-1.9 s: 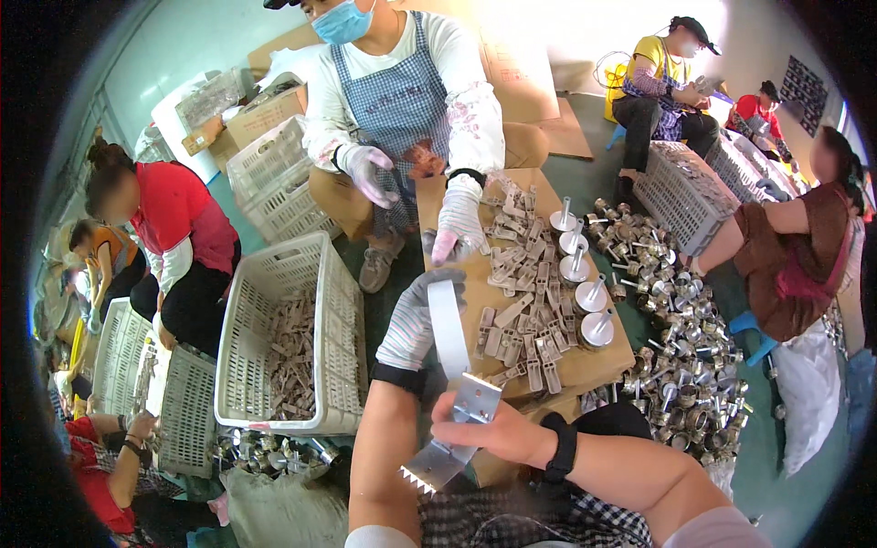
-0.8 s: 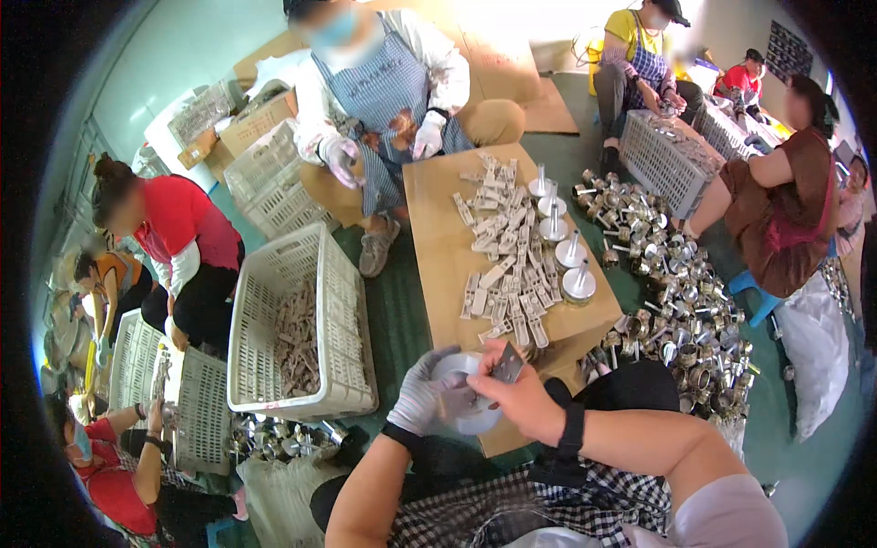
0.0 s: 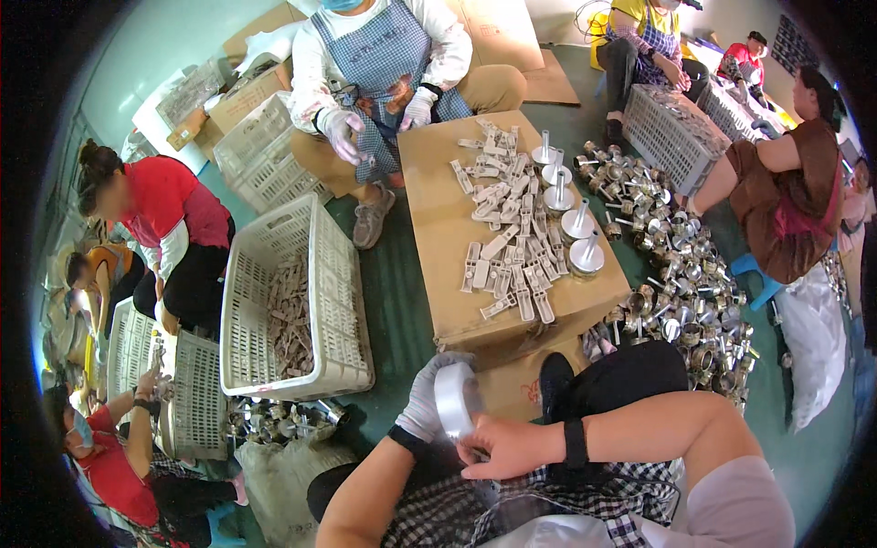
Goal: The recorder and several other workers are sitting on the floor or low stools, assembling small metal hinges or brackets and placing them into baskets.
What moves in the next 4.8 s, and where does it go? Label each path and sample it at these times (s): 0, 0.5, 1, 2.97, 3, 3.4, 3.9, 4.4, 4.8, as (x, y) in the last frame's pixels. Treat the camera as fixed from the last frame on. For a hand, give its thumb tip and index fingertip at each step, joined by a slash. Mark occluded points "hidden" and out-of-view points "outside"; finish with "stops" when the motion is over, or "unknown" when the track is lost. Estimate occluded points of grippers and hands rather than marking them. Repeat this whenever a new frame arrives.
roll of white tape: (456, 400) (456, 382) (435, 384) (471, 398) (472, 398) (471, 401) (468, 403) (474, 395) (476, 377)
serrated metal tape cutter: (476, 452) (470, 427) (467, 395) (698, 326) (701, 326) (710, 344) (708, 355) (500, 387) (465, 395)
left hand: (454, 363)/(467, 361) (452, 358)/(467, 355) (415, 359)/(438, 369) (472, 361)/(481, 359) (473, 361)/(483, 360) (470, 362)/(481, 359) (475, 385)/(479, 367) (481, 378)/(483, 361) (486, 369)/(489, 353)
right hand: (472, 481)/(477, 470) (455, 434)/(462, 433) (425, 443)/(435, 444) (743, 380)/(734, 454) (744, 377)/(733, 453) (748, 406)/(724, 475) (748, 418)/(715, 488) (491, 372)/(487, 391) (457, 408)/(463, 396)

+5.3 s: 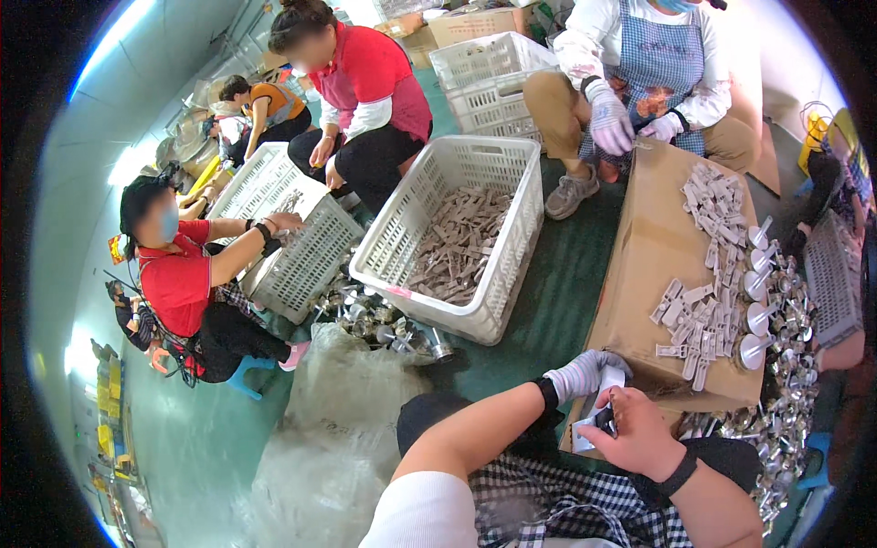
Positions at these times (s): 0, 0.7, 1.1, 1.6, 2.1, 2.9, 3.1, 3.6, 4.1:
serrated metal tape cutter: (596, 426) (587, 429) (589, 429) (593, 429) (591, 430) (592, 431) (594, 430) (592, 431) (578, 430)
right hand: (587, 438)/(607, 413) (582, 448)/(598, 420) (583, 449)/(602, 428) (581, 454)/(598, 427) (581, 453)/(601, 431) (583, 453)/(603, 432) (584, 453)/(604, 432) (581, 456)/(601, 433) (574, 452)/(591, 425)

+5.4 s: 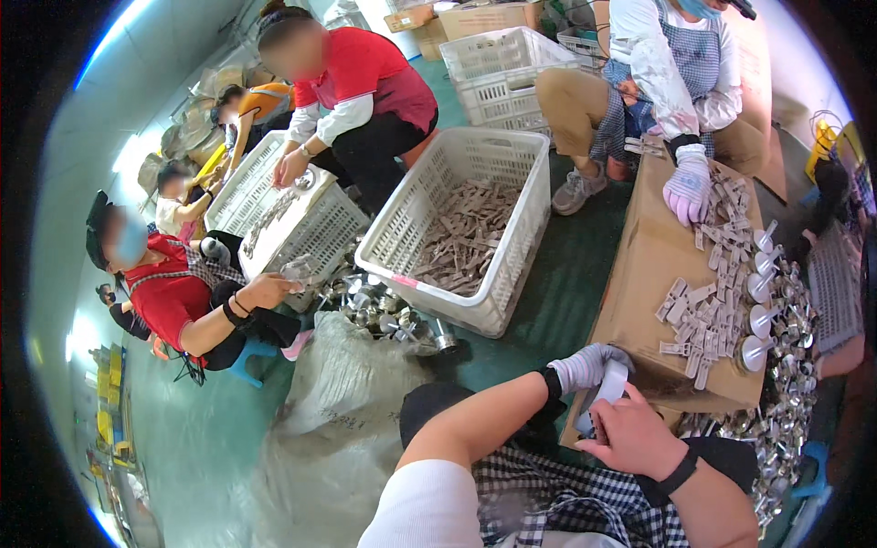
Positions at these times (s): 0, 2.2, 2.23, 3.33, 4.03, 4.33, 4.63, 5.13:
roll of white tape: (607, 390) (609, 385) (609, 384) (612, 383) (595, 380) (587, 379) stops
serrated metal tape cutter: (591, 426) (593, 421) (594, 420) (599, 424) (580, 421) (572, 422) stops
left hand: (616, 386)/(633, 375) (619, 378)/(632, 367) (619, 377)/(633, 366) (617, 375)/(636, 365) (606, 383)/(619, 371) (603, 363)/(612, 369) stops
right hand: (583, 454)/(601, 432) (591, 448)/(608, 424) (592, 448)/(609, 422) (595, 446)/(612, 422) (577, 441)/(592, 417) (573, 444)/(586, 419) stops

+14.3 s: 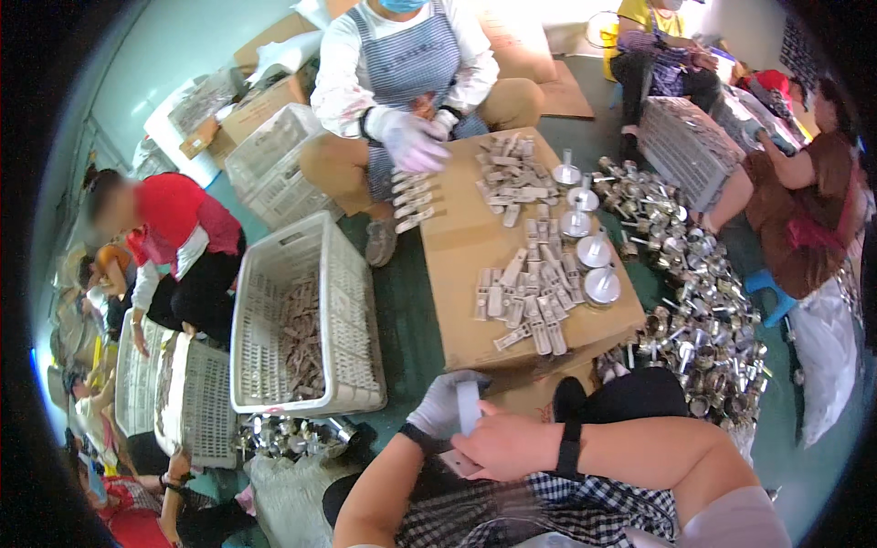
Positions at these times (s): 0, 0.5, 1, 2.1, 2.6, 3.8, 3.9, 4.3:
roll of white tape: (469, 408) (460, 410) (462, 410) (463, 409) (462, 408) (453, 396) (448, 390) (440, 378)
left hand: (472, 385)/(486, 385) (465, 387)/(476, 385) (464, 381)/(475, 383) (465, 379)/(474, 379) (466, 378)/(475, 381) (452, 370)/(468, 378) (447, 367)/(463, 374) (440, 364)/(458, 372)
right hand: (472, 475)/(476, 451) (470, 481)/(466, 453) (468, 478)/(468, 453) (471, 477)/(469, 451) (470, 475)/(470, 450) (453, 471)/(453, 445) (449, 469)/(451, 443) (438, 450)/(438, 421)

